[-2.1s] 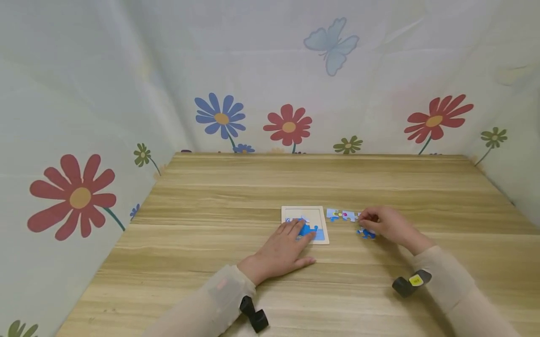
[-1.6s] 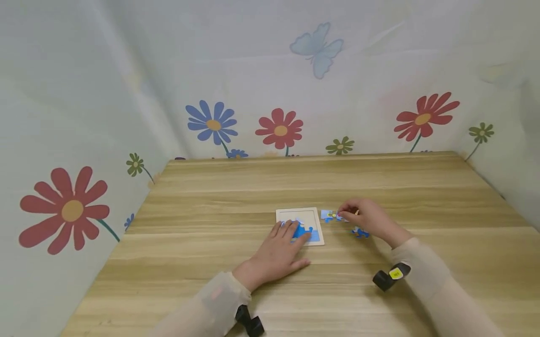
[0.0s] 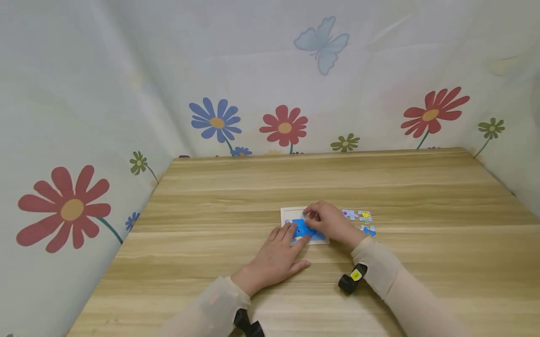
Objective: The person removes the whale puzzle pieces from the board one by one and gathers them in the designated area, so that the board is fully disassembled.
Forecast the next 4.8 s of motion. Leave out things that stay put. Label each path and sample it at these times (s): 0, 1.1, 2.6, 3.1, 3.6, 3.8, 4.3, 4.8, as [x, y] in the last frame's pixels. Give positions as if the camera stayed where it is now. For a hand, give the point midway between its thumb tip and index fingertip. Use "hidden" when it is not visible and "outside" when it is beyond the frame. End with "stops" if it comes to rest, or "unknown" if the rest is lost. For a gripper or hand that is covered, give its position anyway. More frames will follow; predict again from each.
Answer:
blue cross-shaped whale body puzzle piece: [304, 227] [303, 226] [305, 222] [307, 217] [317, 212] [322, 212] [331, 216] [338, 221]
right hand: [298, 218] [299, 216] [297, 212] [300, 207] [310, 202] [314, 201] [324, 205] [332, 209]

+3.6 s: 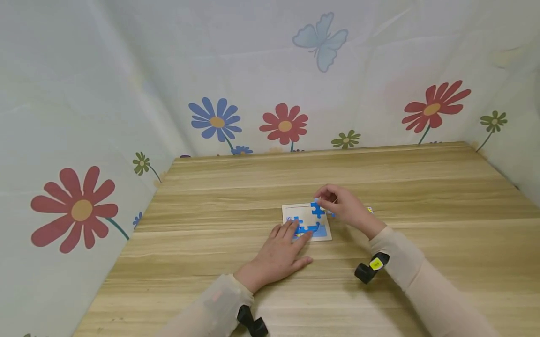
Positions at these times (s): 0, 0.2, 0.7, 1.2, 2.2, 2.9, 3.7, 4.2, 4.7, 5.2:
blue cross-shaped whale body puzzle piece: [317, 210] [322, 209] [332, 213] [339, 218] [347, 226] stops
right hand: [310, 200] [315, 199] [324, 202] [333, 206] [339, 214] [327, 205] [297, 211] [292, 215] stops

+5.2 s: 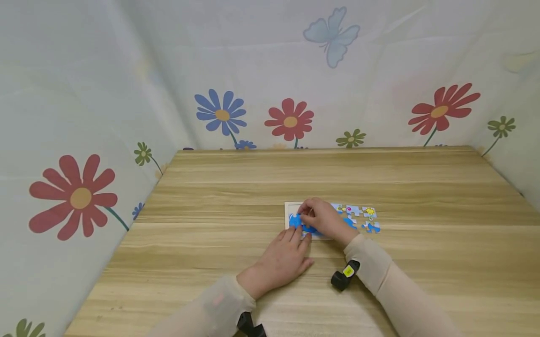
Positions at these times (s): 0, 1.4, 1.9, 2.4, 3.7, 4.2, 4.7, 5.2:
blue and white whale edge puzzle piece: [294, 220] [301, 210] [314, 206] [329, 211] [335, 224] [335, 224] [335, 224] hidden
right hand: [294, 214] [300, 203] [311, 200] [325, 203] [330, 214] [327, 213] [319, 214] [314, 219]

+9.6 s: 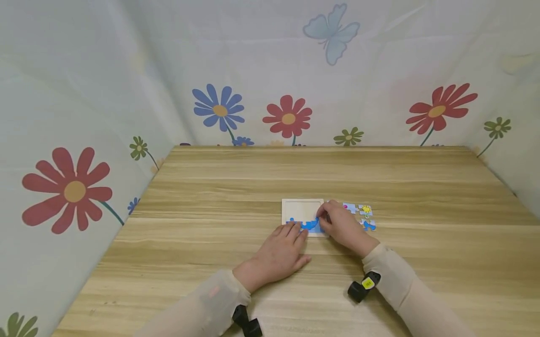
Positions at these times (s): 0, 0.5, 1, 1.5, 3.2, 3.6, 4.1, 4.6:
light blue corner puzzle piece: [317, 227] [318, 226] [318, 224] [331, 220] [371, 238] [372, 241] stops
right hand: [312, 218] [311, 217] [312, 213] [323, 208] [361, 228] [361, 228] [349, 218] [334, 212]

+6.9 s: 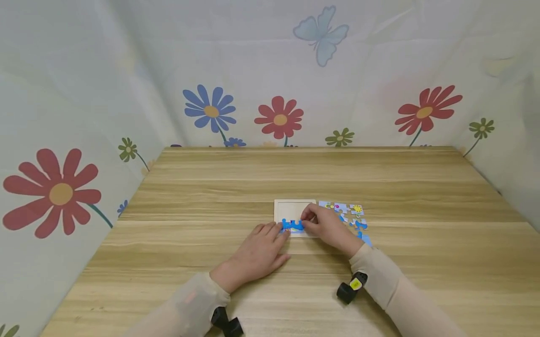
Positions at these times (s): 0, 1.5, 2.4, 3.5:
blue whale belly puzzle piece: [297, 227] [324, 224] [341, 239] [342, 240]
right hand: [296, 221] [322, 216] [339, 229] [339, 232]

